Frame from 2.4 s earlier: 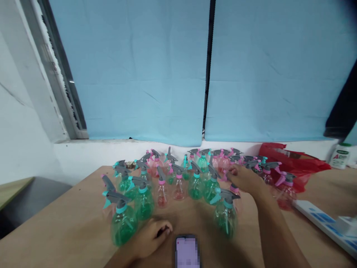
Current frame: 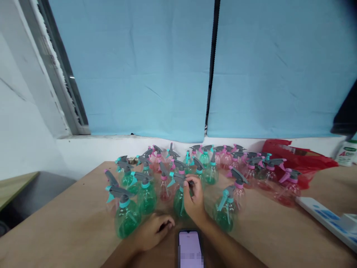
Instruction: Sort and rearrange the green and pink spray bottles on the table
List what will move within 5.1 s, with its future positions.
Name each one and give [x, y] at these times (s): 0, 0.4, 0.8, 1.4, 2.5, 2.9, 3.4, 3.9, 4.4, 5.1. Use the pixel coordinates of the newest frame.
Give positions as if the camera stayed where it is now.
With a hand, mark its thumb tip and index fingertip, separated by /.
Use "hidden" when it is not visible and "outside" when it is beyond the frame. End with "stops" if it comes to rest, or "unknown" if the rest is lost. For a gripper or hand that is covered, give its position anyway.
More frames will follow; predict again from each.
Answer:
green spray bottle: [181, 199] [182, 204] [183, 204] [187, 207] [188, 209] [188, 209] [188, 207] [185, 206] [210, 170] [215, 183]
right hand: [186, 184]/[186, 181] [178, 186]/[180, 174] [177, 188]/[177, 189] [180, 192]/[173, 187] [184, 195]/[179, 193] [184, 195]/[178, 194] [182, 193]/[178, 193] [182, 184]/[180, 181] [218, 156]/[217, 151] [220, 167]/[222, 171]

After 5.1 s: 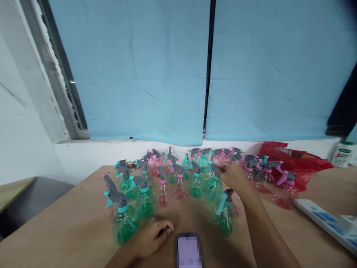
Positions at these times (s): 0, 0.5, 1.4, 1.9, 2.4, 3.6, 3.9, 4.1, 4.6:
green spray bottle: [196, 185] [196, 185] [193, 185] [196, 185] [169, 198] [185, 207] [186, 208] [186, 210] [184, 212]
right hand: [219, 170]/[220, 174] [219, 173]/[221, 174] [195, 172]/[195, 173] [196, 164]/[198, 167] [177, 185]/[172, 180] [183, 193]/[182, 181] [184, 195]/[178, 195] stops

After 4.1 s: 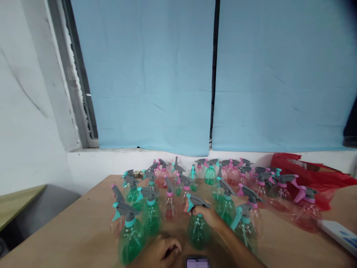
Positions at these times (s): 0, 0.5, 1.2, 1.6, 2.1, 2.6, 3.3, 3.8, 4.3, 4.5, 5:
green spray bottle: [199, 227] [197, 229] [198, 229] [199, 227] [202, 217] [205, 200] [208, 199] stops
pink spray bottle: [186, 194] [186, 194] [186, 194] [186, 194] [186, 194] [186, 194] [186, 194] [190, 207] [193, 213] [193, 217] [195, 228]
left hand: [176, 251]/[180, 257] [175, 253]/[180, 259] [176, 244]/[175, 252] unknown
right hand: [194, 212]/[187, 211] [194, 212]/[186, 209] [194, 213]/[186, 211] [193, 212]/[187, 210] [199, 200]/[199, 190] [203, 193]/[207, 185] [186, 204]/[182, 192] [188, 206]/[185, 199] [189, 204]/[195, 203] [187, 202]/[196, 195] [188, 209]/[183, 204]

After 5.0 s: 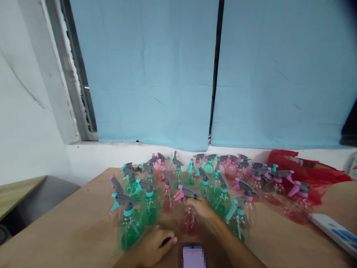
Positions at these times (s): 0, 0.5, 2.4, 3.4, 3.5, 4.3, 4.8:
pink spray bottle: [191, 217] [190, 219] [189, 210] [182, 197] [184, 188] stops
pink spray bottle: [168, 198] [168, 198] [168, 198] [168, 198] [168, 198] [183, 207] [190, 216]
right hand: [185, 201]/[180, 197] [186, 203]/[179, 200] [189, 197]/[190, 189] [186, 197]/[182, 196] [178, 200]/[173, 196] [181, 201]/[185, 201] [184, 197]/[183, 190]

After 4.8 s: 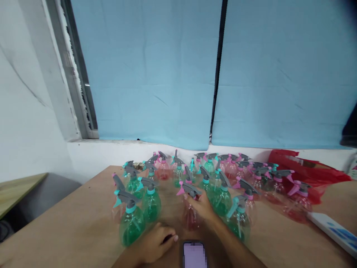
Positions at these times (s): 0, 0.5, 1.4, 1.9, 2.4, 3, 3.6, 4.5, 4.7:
pink spray bottle: [191, 213] [193, 216] [193, 216] [193, 216] [192, 215] [181, 215] [171, 202] [174, 194] [174, 194]
left hand: [177, 237]/[170, 248] [176, 240]/[173, 246] [177, 239]/[173, 247] [177, 239]/[172, 246] [177, 239]/[173, 245] [173, 234]/[168, 243] [172, 230]/[163, 245] stops
right hand: [186, 195]/[184, 188] [189, 200]/[185, 200] [188, 199]/[185, 200] [189, 200]/[184, 200] [188, 199]/[185, 197] [178, 202]/[174, 201] [169, 198]/[172, 190] [152, 188]/[152, 185] [160, 189]/[160, 189]

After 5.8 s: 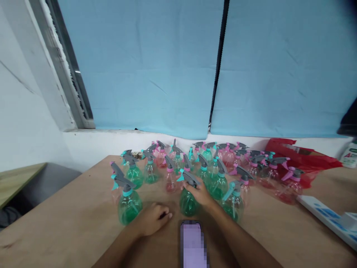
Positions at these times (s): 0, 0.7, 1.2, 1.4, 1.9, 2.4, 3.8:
green spray bottle: [189, 199] [191, 201] [191, 202] [190, 202] [190, 202] [190, 202] [151, 178]
right hand: [183, 183]/[181, 183] [186, 187]/[182, 188] [187, 189]/[179, 182] [187, 189]/[179, 184] [187, 188]/[180, 186] [186, 189]/[180, 185] [160, 168]/[161, 170]

